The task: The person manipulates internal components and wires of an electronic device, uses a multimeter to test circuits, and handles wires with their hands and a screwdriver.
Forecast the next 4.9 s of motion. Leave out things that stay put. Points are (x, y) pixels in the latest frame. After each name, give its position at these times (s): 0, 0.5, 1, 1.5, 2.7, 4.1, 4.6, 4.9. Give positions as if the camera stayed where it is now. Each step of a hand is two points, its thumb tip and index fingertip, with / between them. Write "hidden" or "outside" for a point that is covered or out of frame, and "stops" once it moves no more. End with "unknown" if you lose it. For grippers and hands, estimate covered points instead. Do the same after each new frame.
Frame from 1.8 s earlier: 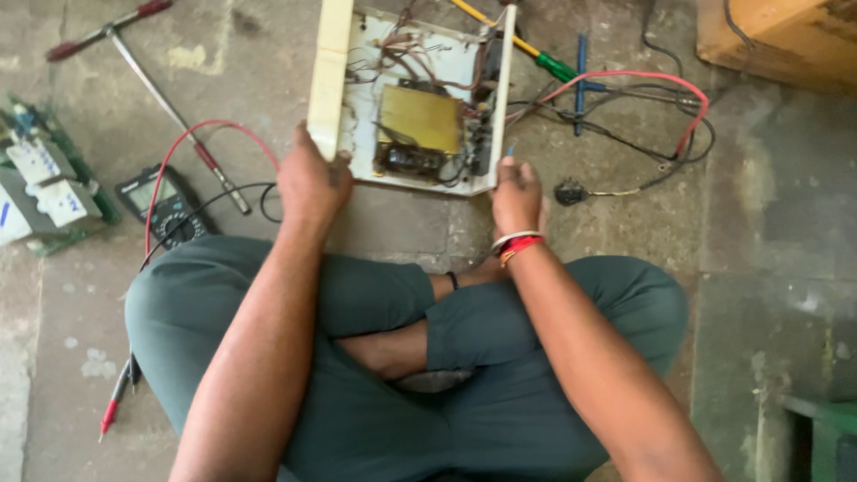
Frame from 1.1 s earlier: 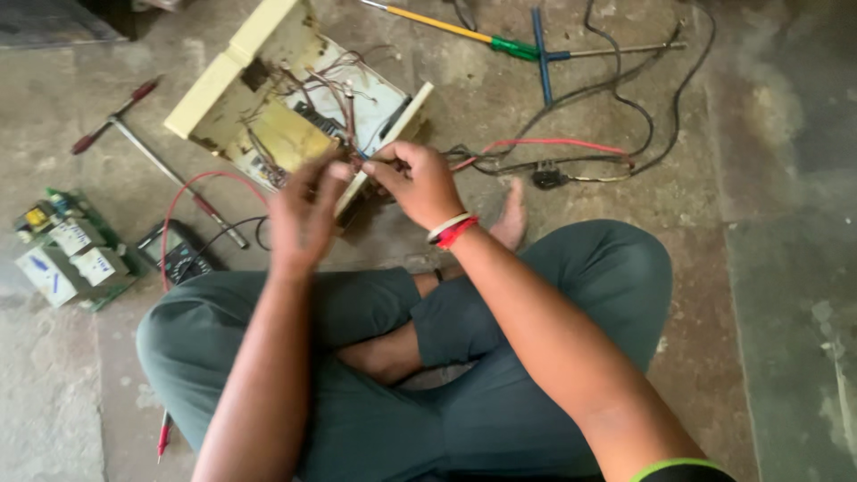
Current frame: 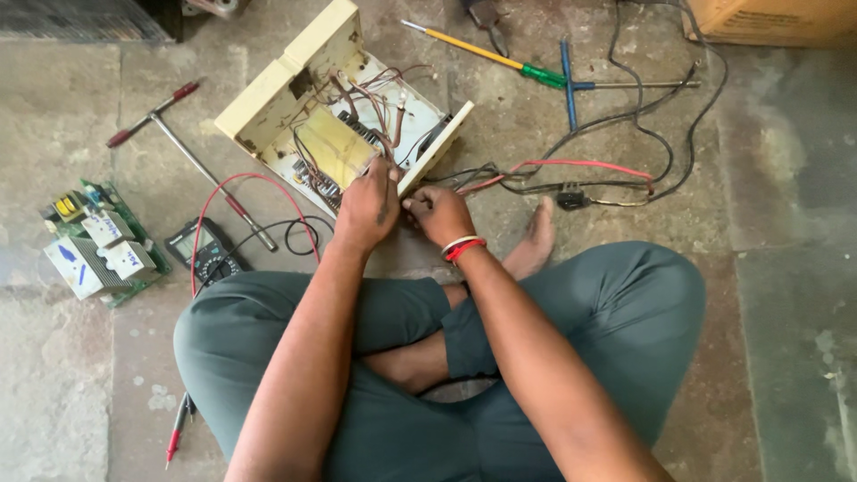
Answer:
cream open inverter case with transformer: (345, 120) (340, 122) (340, 121) (353, 124) (363, 132) (357, 138) stops
left hand: (392, 176)/(387, 171) (392, 170)/(389, 168) (392, 163)/(393, 154) (342, 149)/(340, 141) (410, 172)/(399, 179) (426, 174)/(407, 189) stops
right hand: (407, 201)/(413, 213) (409, 199)/(416, 201) (410, 194)/(407, 210) (405, 196)/(406, 210) (412, 197)/(410, 213) (423, 201)/(421, 202) stops

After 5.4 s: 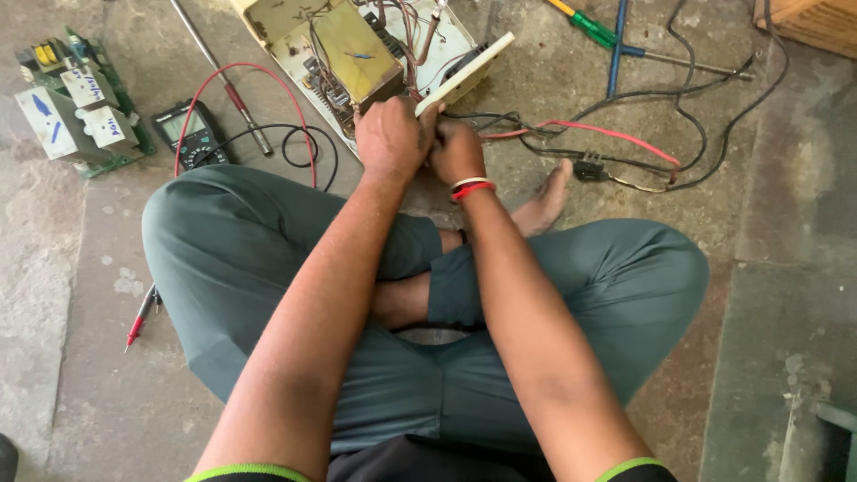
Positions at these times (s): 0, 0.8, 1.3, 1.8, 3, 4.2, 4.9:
cream open inverter case with transformer: (370, 54) (372, 55) (377, 50) (339, 52) stops
small blue fuse: (362, 56) (362, 56) (362, 56) (362, 56) hidden (430, 124) (428, 122)
small black fuse holder cap: hidden hidden (460, 111) (400, 98) (380, 83) (419, 124) (422, 126)
left hand: (441, 106)/(414, 122) (446, 108)/(415, 126) (424, 92)/(420, 110) (370, 87)/(386, 92) (368, 94)/(374, 72) (413, 135)/(415, 120) (415, 136)/(424, 121)
right hand: (432, 138)/(431, 143) (430, 142)/(427, 142) (458, 111)/(460, 102) (396, 108)/(394, 77) (463, 84)/(453, 72) (427, 109)/(426, 93) (424, 107)/(425, 94)

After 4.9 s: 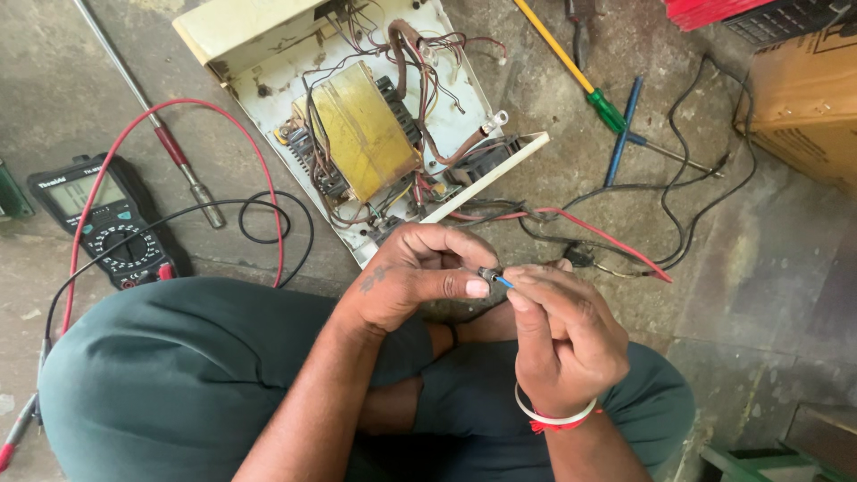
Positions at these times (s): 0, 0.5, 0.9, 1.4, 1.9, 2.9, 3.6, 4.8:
small blue fuse: (503, 281) (523, 271) (524, 250) (514, 246) (497, 252) (495, 237) (517, 226) (503, 237)
small black fuse holder cap: (487, 274) (488, 268) (433, 253) (429, 259) (427, 257) hidden hidden hidden
left hand: (479, 290)/(487, 265) (475, 277)/(486, 256) (481, 256)/(493, 240) (478, 255)/(482, 246) (473, 252)/(471, 242) (476, 237)/(476, 236) (458, 268)/(483, 244) (432, 209)/(453, 197)
right hand: (518, 285)/(529, 277) (536, 278)/(546, 262) (538, 256)/(542, 240) (527, 254)/(531, 237) (512, 260)/(515, 247) (512, 247)/(508, 231) (537, 235)/(532, 219) (519, 248)/(521, 232)

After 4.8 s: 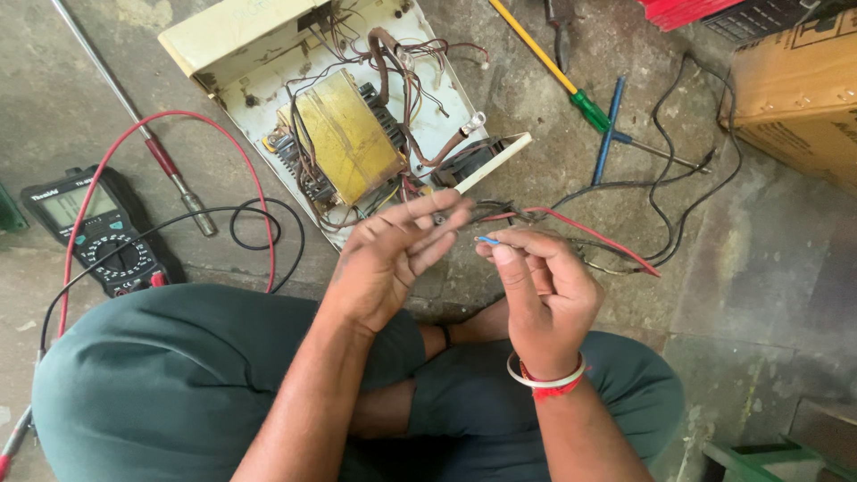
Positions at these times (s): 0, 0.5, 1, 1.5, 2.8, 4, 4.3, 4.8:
small blue fuse: (489, 241) (482, 246) (478, 248) (476, 249) (471, 248) (463, 247) (465, 248) (511, 244)
small black fuse holder cap: hidden (461, 241) (464, 241) (464, 245) (459, 246) (455, 246) (456, 247) (514, 235)
left hand: (418, 217)/(438, 205) (441, 234)/(468, 233) (445, 237)/(469, 227) (447, 242)/(468, 228) (444, 243)/(461, 231) (440, 242)/(460, 233) (443, 243)/(463, 232) (483, 229)/(485, 213)
right hand: (502, 251)/(503, 235) (499, 254)/(504, 242) (491, 255)/(499, 244) (488, 255)/(496, 245) (483, 250)/(489, 241) (483, 256)/(490, 239) (478, 259)/(488, 243) (505, 259)/(516, 244)

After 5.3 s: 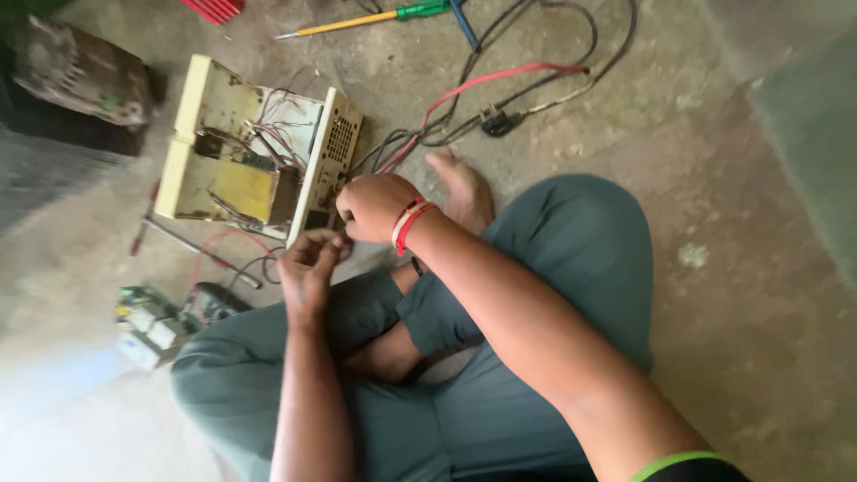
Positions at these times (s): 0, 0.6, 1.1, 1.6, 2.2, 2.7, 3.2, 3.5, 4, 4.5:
cream open inverter case with transformer: (257, 158) (257, 158) (257, 158) (257, 158) (251, 152) (283, 141) (300, 137) (320, 135) (297, 130) (292, 116)
small blue fuse: hidden hidden hidden hidden hidden (360, 18) outside outside outside outside
left hand: (332, 240)/(338, 237) (347, 246)/(353, 247) (343, 236)/(347, 229) (344, 226)/(348, 222) (283, 216)/(296, 216) (313, 231)/(286, 233) (268, 232)/(259, 245) (206, 236)/(208, 243) (145, 186)/(164, 208) (171, 198)/(156, 148)
right hand: (355, 226)/(356, 219) (371, 235)/(369, 234) (363, 225)/(361, 226) (363, 222)/(357, 213) (362, 154)/(359, 155) (363, 20)/(359, 26) outside outside outside outside

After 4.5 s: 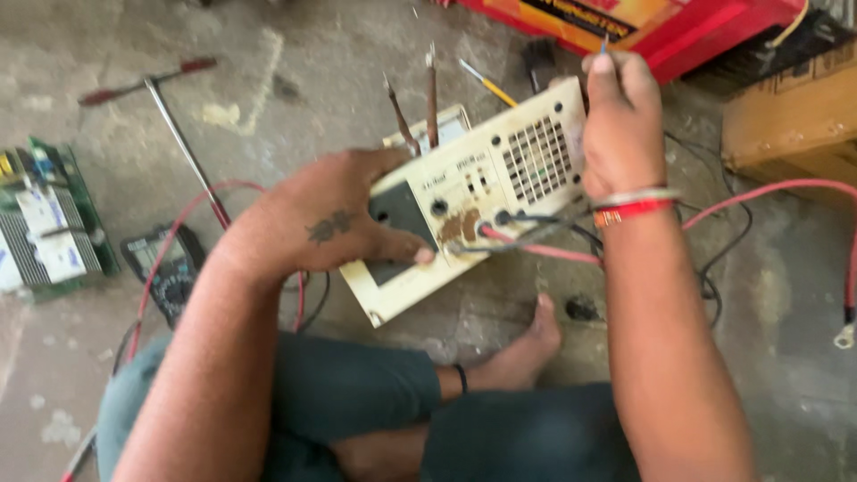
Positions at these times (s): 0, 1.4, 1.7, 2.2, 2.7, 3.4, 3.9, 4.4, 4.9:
cream open inverter case with transformer: (462, 198) (457, 217) (450, 212) (451, 220) (454, 211) (457, 208) (461, 211) stops
small blue fuse: (604, 47) (593, 63) (591, 59) (572, 75) (501, 167) (452, 183) (447, 191) (450, 196) hidden
small black fuse holder cap: hidden hidden hidden (578, 71) (526, 162) (466, 182) (459, 191) (460, 195) (451, 195)
left hand: (421, 257)/(418, 178) (416, 221)/(435, 165) (412, 218)/(434, 189) (412, 216)/(429, 197) (401, 209)/(425, 201) (404, 212)/(421, 201) stops
right hand: (603, 58)/(586, 68) (593, 73)/(578, 74) (591, 69)/(573, 73) (577, 82)/(568, 70) (518, 175)/(525, 142) (484, 204)/(481, 181) (485, 208)/(466, 195) (481, 208)/(468, 189) (476, 209)/(464, 187)

